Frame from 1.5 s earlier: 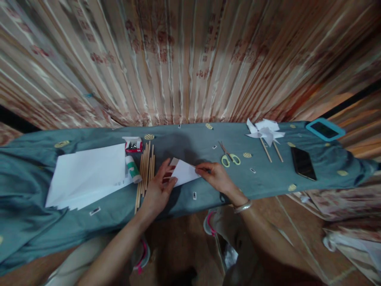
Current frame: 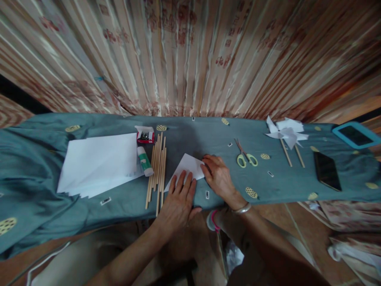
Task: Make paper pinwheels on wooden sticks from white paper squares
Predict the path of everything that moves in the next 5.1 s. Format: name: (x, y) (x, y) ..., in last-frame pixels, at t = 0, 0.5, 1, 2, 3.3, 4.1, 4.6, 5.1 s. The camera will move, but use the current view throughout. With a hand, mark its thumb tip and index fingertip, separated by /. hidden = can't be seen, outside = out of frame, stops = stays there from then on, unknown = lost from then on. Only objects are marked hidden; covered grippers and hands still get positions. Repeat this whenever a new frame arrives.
creased white paper square: (187, 169) (187, 169) (191, 169) (206, 172) (200, 176) stops
left hand: (202, 210)/(196, 182) (203, 209)/(197, 182) (201, 207)/(196, 182) (205, 217)/(203, 190) (215, 213)/(216, 189) (208, 215)/(210, 192) (199, 223)/(202, 199) (196, 223)/(199, 203)
right hand: (203, 165)/(199, 161) (199, 172)/(198, 159) (218, 168)/(217, 155) (229, 177)/(226, 171) (206, 171)/(202, 165) (207, 180)/(204, 179) (199, 190)/(194, 188) (199, 193)/(193, 188)

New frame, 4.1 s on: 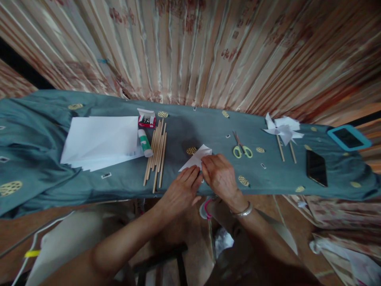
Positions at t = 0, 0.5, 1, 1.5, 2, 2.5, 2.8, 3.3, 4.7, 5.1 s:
left hand: (201, 197)/(204, 176) (192, 203)/(197, 183) (189, 203)/(194, 185) (191, 203)/(194, 189) (188, 197)/(194, 184) (184, 194)/(189, 178) (181, 191)/(188, 178) (182, 192)/(188, 180) (188, 186)/(192, 173) (188, 186)/(191, 173)
right hand: (203, 164)/(200, 164) (194, 173)/(190, 172) (194, 176)/(188, 172) (193, 176)/(188, 172) (193, 177)/(188, 172) (193, 176)/(187, 172) (191, 174)/(188, 159) (190, 173)/(195, 154) (202, 143)/(207, 131) (202, 154)/(210, 140)

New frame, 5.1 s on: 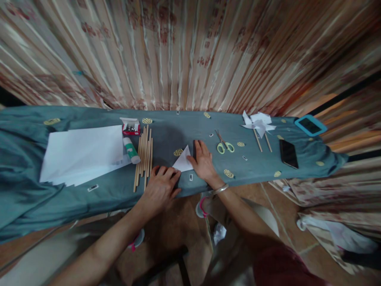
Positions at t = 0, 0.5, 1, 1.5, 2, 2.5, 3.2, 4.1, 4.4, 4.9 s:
creased white paper square: (183, 161) (185, 161) (186, 162) (183, 161) (178, 161) (168, 155) (179, 168) (175, 146) (175, 146) (179, 142)
left hand: (178, 187)/(180, 174) (178, 187)/(180, 174) (178, 188)/(180, 174) (178, 185)/(180, 173) (180, 164)/(178, 160) (172, 155)/(169, 160) (180, 166)/(177, 175) (184, 154)/(181, 163) (180, 154)/(178, 163) (177, 153)/(180, 158)
right hand: (189, 155)/(195, 141) (187, 164)/(196, 146) (196, 167)/(197, 149) (191, 164)/(189, 155) (186, 161)/(185, 147) (178, 160)/(177, 158) (181, 151)/(183, 152) (186, 132)/(188, 139) (189, 133)/(191, 140) (195, 136)/(193, 136)

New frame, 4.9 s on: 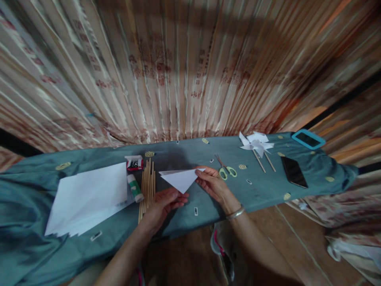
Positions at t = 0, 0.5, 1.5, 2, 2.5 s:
creased white paper square: (182, 179) (179, 180) (176, 185) (182, 180) (173, 171)
left hand: (180, 193)/(184, 195) (176, 191)/(179, 190) (171, 182)/(170, 182) (188, 196)/(175, 174) (160, 177)/(164, 175)
right hand: (197, 172)/(195, 170) (198, 177)/(194, 174) (193, 180)/(192, 182) (193, 172)/(196, 177) (197, 171)/(198, 178)

